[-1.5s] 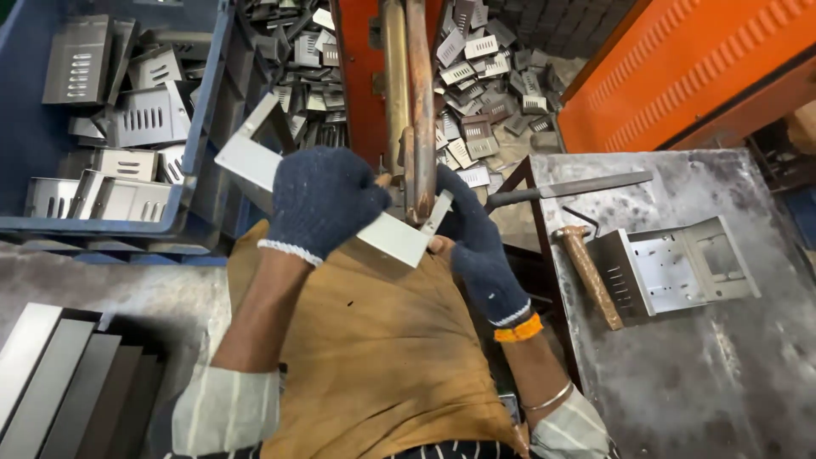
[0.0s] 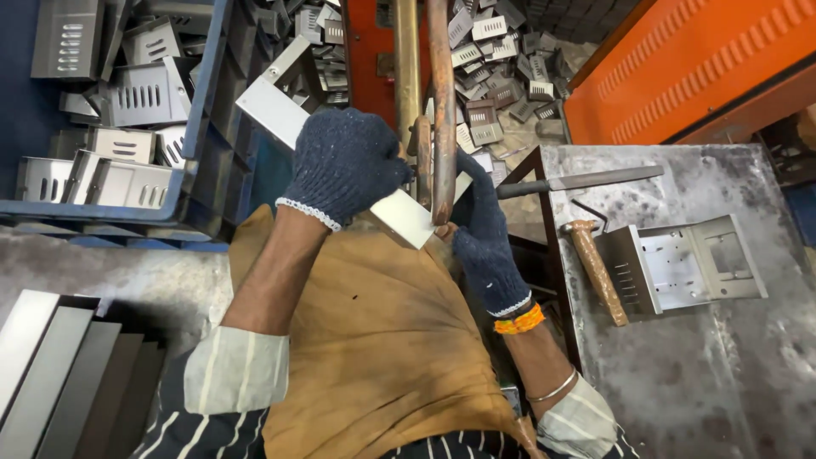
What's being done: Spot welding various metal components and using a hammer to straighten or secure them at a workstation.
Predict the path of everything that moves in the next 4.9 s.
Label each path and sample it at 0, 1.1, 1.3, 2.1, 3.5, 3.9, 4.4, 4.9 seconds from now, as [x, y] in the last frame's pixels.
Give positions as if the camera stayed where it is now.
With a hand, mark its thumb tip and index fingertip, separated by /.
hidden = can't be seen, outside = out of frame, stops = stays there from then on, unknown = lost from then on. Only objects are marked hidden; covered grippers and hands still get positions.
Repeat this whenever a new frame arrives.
grey sheet-metal chassis with end panel: [351, 172] [365, 176] [382, 215] [731, 256] [662, 279] stops
grey perforated sheet-metal chassis: [19, 347] [19, 347] [19, 347] hidden outside [34, 424] outside [298, 282]
louvered metal plate: [131, 187] [131, 187] [131, 187] [131, 187] [131, 187] [131, 187] [131, 187] [160, 200]
left hand: [401, 169]/[383, 164] [410, 160]/[395, 156] [419, 180]/[395, 178] [665, 385]/[698, 373] [63, 372]/outside [139, 352]/[89, 374] [131, 380]/[105, 338] [134, 183]/[140, 166]
right hand: [443, 233]/[457, 157] [501, 200]/[470, 146] [520, 200]/[482, 161] outside/[801, 282] [293, 349]/[296, 346] [264, 354]/[267, 353] [151, 387]/[69, 339] [380, 305]/[394, 279]

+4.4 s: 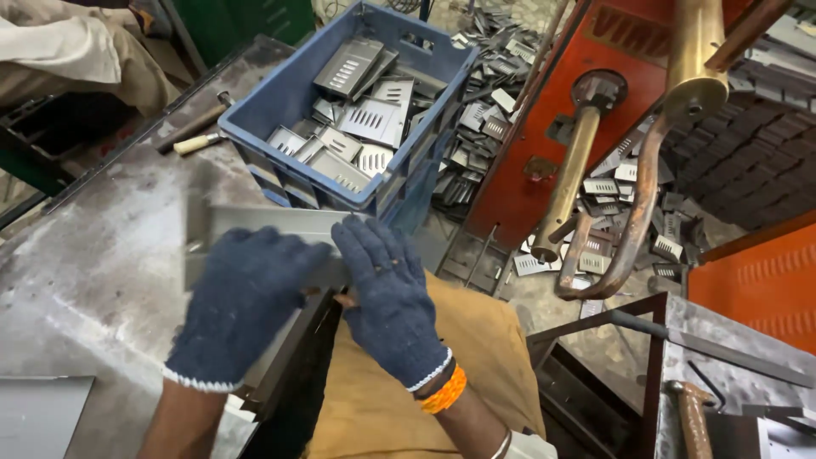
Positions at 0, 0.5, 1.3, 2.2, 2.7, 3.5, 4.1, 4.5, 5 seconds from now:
grey perforated sheet-metal chassis: [274, 245] [477, 277] [479, 234] [693, 302] [669, 318] [713, 292] [718, 239] [718, 233] [729, 236]
louvered metal plate: [338, 171] [350, 173] [319, 93] [478, 281] [519, 312] [548, 289] [564, 239] stops
left hand: [308, 284]/[315, 245] [346, 154]/[356, 144] [303, 92]/[299, 78] [468, 266]/[509, 287] [512, 292]/[522, 315] [580, 372]/[536, 257] [585, 316]/[552, 210] [575, 309]/[553, 201] [561, 262]/[552, 210]
right hand: [340, 293]/[338, 229] [484, 339]/[507, 324] [465, 316]/[492, 313] [665, 341]/[634, 309] [609, 368]/[622, 343] [636, 341]/[636, 312] [640, 291]/[644, 268] [639, 276]/[632, 270] [642, 290]/[644, 271]

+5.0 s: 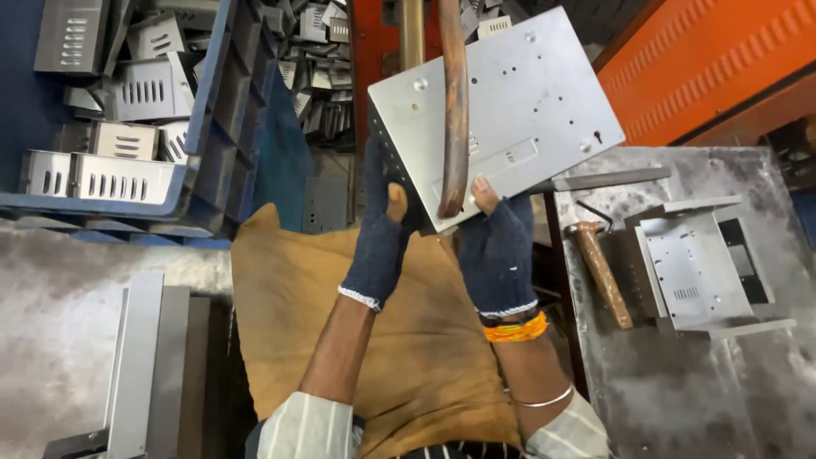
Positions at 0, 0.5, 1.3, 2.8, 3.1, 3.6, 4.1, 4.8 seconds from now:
grey perforated sheet-metal chassis: [495, 119] [483, 169] [500, 139] [453, 122] [430, 127] [404, 129] [458, 236] [522, 189]
louvered metal plate: [396, 163] [454, 261] [480, 248] [466, 232] [437, 238] [397, 237] [417, 232] [419, 200]
left hand: [391, 200]/[377, 136] [388, 219]/[400, 174] [414, 220]/[423, 204] [400, 248]/[379, 186] [380, 245]/[355, 194] [337, 236]/[326, 198] [389, 202]/[349, 178] [435, 231]/[408, 139]
right hand: [482, 188]/[481, 165] [531, 204]/[512, 180] [539, 175]/[533, 142] [506, 143]/[493, 108] [486, 152]/[473, 118] [464, 157]/[453, 124] [506, 196]/[530, 161] [472, 175]/[495, 199]

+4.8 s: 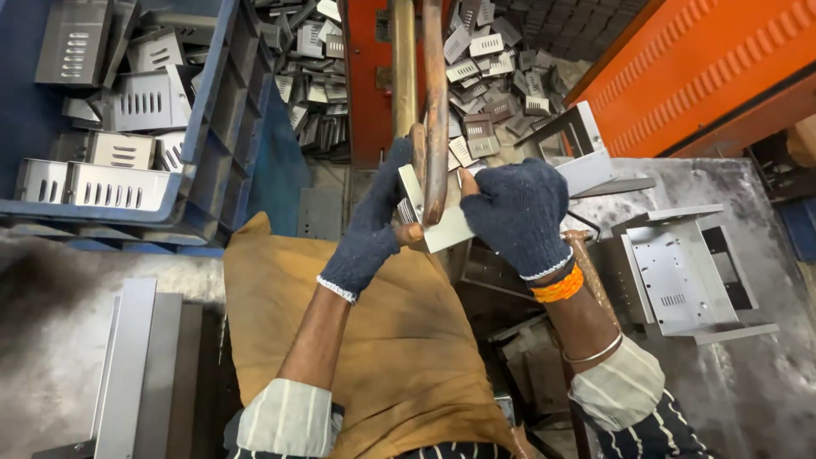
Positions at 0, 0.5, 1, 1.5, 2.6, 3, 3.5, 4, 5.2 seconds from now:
grey perforated sheet-metal chassis: [510, 191] [502, 185] [498, 214] [432, 290] [331, 178] [334, 178] [346, 166] [351, 204] [717, 264]
louvered metal plate: [411, 201] [393, 193] [383, 230] [434, 290] [440, 197] [437, 201] [447, 187] [462, 226] [660, 273]
left hand: [426, 232]/[401, 144] [421, 216]/[401, 145] [326, 204]/[388, 167] [336, 271]/[338, 303] [376, 180]/[354, 179] [385, 179]/[365, 170] [392, 162]/[373, 156] [396, 194]/[371, 198] [601, 326]/[596, 319]
right hand: [462, 177]/[484, 201] [454, 179]/[481, 201] [450, 199]/[470, 213] [530, 256]/[503, 259] [420, 235]/[449, 157] [418, 240]/[442, 169] [446, 199]/[461, 149] [440, 241]/[478, 168] [672, 262]/[695, 255]

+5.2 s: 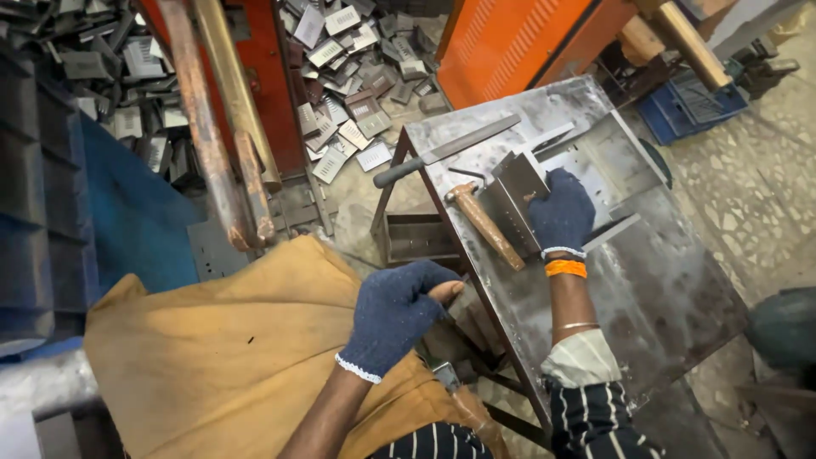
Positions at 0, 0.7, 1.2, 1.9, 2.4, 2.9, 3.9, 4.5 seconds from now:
grey perforated sheet-metal chassis: [561, 185] [535, 204] stops
grey perforated sheet-metal chassis: outside outside outside [152, 311] [143, 313] [335, 128] [313, 227] [317, 226]
louvered metal plate: outside outside outside outside outside [92, 341] [256, 286] [238, 291]
left hand: [455, 286]/[453, 280] [99, 370]/[32, 351] outside outside outside [94, 339]/[117, 311] [208, 276]/[260, 275] [206, 282]/[255, 260]
right hand: [531, 194]/[547, 181] [198, 345]/[168, 350] outside [202, 351]/[222, 316] [202, 353]/[229, 318] [340, 388]/[351, 344] [306, 299]/[320, 252] [322, 298]/[333, 252]

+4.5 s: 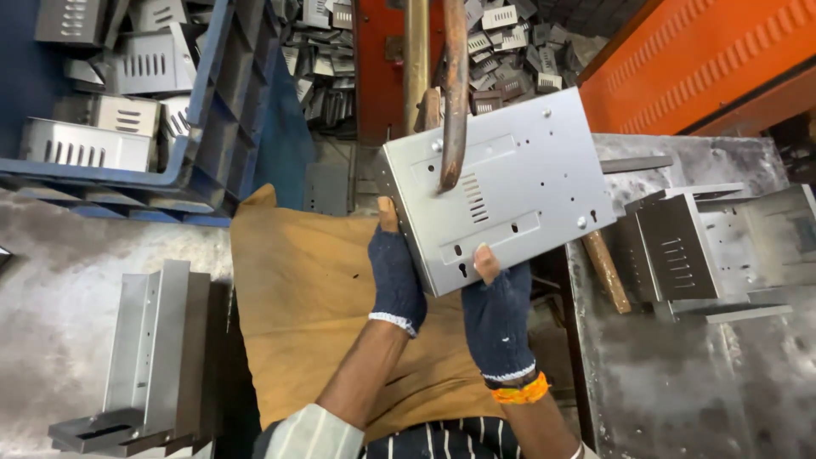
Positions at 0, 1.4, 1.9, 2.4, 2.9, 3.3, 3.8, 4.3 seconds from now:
grey perforated sheet-metal chassis: [497, 191] [514, 99] [515, 106] [490, 156] [499, 133] [515, 117] [514, 112] [488, 89]
louvered metal plate: [402, 223] [414, 129] [414, 134] [433, 243] [468, 230] [477, 221] [487, 225] [502, 194]
left hand: [386, 205]/[417, 203] [445, 207]/[398, 94] [414, 199]/[395, 101] [320, 141]/[349, 124] [416, 186]/[434, 169] [424, 181]/[437, 174] [419, 199]/[432, 182] [460, 207]/[437, 151]
right hand: [485, 255]/[499, 220] [493, 158]/[492, 142] [489, 174]/[500, 153] [529, 203]/[517, 167] [549, 161]/[531, 143] [549, 159]/[545, 130] [549, 153]/[549, 117] [544, 105]/[525, 91]

